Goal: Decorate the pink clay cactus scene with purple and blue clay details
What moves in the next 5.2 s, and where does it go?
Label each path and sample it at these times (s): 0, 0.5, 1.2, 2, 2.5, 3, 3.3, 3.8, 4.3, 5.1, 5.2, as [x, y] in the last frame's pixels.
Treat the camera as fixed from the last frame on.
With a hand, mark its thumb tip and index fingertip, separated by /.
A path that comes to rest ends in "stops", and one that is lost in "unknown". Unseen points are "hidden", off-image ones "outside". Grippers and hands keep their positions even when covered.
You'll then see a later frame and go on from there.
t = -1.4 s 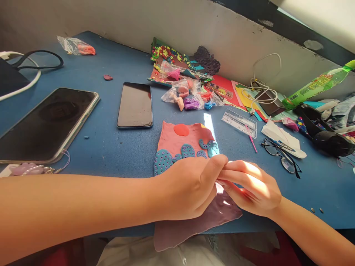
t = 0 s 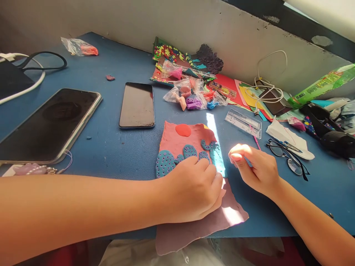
tiny purple clay dot: hidden hidden hidden hidden hidden hidden hidden [230, 150] [226, 145] [217, 148] [217, 148]
left hand: [222, 189]/[209, 186] [223, 190]/[208, 187] [222, 189]/[209, 186] [219, 187]/[208, 187] [219, 187]/[208, 188] [216, 179]/[231, 170] [219, 178]/[232, 171] [220, 191]/[208, 192] [219, 187]/[208, 187] stops
right hand: [237, 155]/[233, 164] [236, 150]/[231, 157] [223, 151]/[217, 151] [227, 155]/[213, 151] [229, 154]/[216, 154] [227, 183]/[220, 185] [225, 184]/[220, 188] [236, 151]/[233, 155] [236, 145]/[229, 149] [223, 150]/[218, 154] [222, 150]/[218, 152]

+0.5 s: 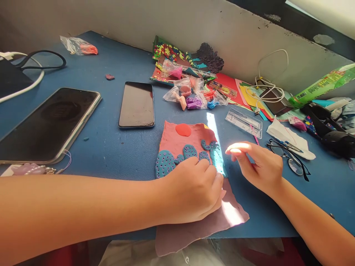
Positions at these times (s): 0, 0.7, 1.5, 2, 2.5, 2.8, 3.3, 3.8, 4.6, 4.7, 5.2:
tiny purple clay dot: hidden hidden hidden hidden hidden hidden [231, 150] [227, 145] [217, 148] [217, 148] [215, 152]
left hand: [223, 190]/[208, 187] [222, 189]/[209, 186] [220, 187]/[208, 187] [219, 187]/[208, 189] [216, 179]/[231, 171] [219, 178]/[233, 171] [220, 191]/[209, 192] [220, 187]/[208, 187] stops
right hand: [236, 150]/[231, 157] [224, 151]/[218, 151] [228, 155]/[214, 151] [229, 154]/[216, 154] [227, 184]/[221, 186] [226, 184]/[220, 188] [237, 151]/[233, 155] [236, 145]/[230, 149] [223, 150]/[219, 154] [223, 150]/[219, 152] [220, 154]/[216, 154]

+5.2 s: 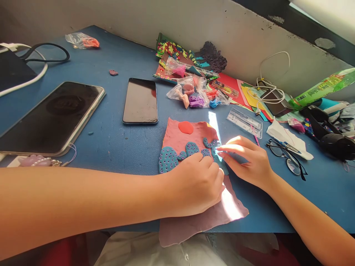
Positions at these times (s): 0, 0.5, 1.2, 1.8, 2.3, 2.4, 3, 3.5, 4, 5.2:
left hand: [219, 182]/[210, 182] [221, 184]/[210, 182] [222, 182]/[209, 181] [218, 182]/[210, 182] [218, 179]/[213, 181] [217, 177]/[219, 175] [220, 181]/[233, 167] [214, 177]/[212, 185] [212, 184]/[208, 182] [211, 183]/[207, 181]
right hand: [222, 152]/[218, 151] [224, 149]/[220, 150] [223, 148]/[220, 150] [234, 153]/[222, 153] [240, 160]/[229, 162] [236, 168]/[229, 169] [230, 175]/[222, 184] [228, 160]/[226, 164] [238, 159]/[238, 169] [232, 159]/[215, 157]

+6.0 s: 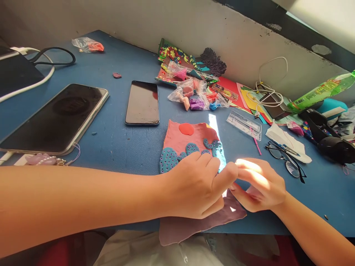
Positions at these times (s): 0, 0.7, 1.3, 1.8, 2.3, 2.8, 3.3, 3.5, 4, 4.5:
left hand: [216, 181]/[230, 171] [219, 183]/[229, 172] [212, 183]/[208, 182] [212, 184]/[207, 184] [211, 184]/[205, 185] [211, 184]/[205, 185] [208, 183]/[205, 185] [209, 183]/[205, 185] [210, 183]/[206, 184] [216, 174]/[228, 168]
right hand: [231, 178]/[226, 176] [238, 172]/[234, 181] [234, 152]/[226, 154] [229, 156]/[224, 156] [227, 157]/[219, 156] [226, 157]/[222, 157] [225, 156]/[222, 156] [225, 155]/[222, 157] [225, 155]/[221, 157] [230, 164]/[227, 167]

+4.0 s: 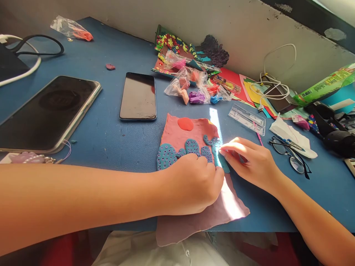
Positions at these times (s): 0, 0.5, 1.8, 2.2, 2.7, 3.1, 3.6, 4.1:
left hand: [211, 181]/[206, 182] [217, 172]/[231, 166] [225, 195]/[205, 199] [224, 194]/[205, 198] [221, 183]/[206, 179] [221, 183]/[210, 177] [217, 182]/[207, 177] [217, 182]/[205, 180]
right hand: [226, 152]/[223, 154] [233, 162]/[230, 165] [234, 154]/[226, 157] [242, 157]/[241, 165] [224, 156]/[217, 155] [222, 156]/[214, 155] [222, 158]/[214, 157] [232, 158]/[215, 159]

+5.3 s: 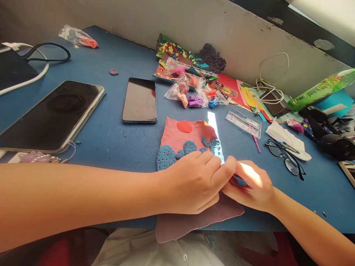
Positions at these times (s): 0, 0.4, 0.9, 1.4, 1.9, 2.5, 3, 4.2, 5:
tiny purple clay dot: hidden [222, 162] [226, 158] [216, 155] [214, 157] [216, 156] [217, 156] [215, 158] hidden
left hand: [217, 180]/[233, 162] [215, 183]/[206, 184] [215, 182]/[206, 180] [207, 180]/[201, 185] [206, 180]/[201, 184] [208, 181]/[202, 183] [208, 181]/[202, 182] [205, 180]/[201, 183] [219, 186]/[237, 172]
right hand: [226, 174]/[229, 182] [226, 161]/[225, 164] [230, 159]/[227, 165] [222, 156]/[217, 157] [221, 157]/[217, 159] [222, 157]/[218, 158] [223, 158]/[218, 157] [228, 163]/[217, 161] [230, 173]/[228, 177]

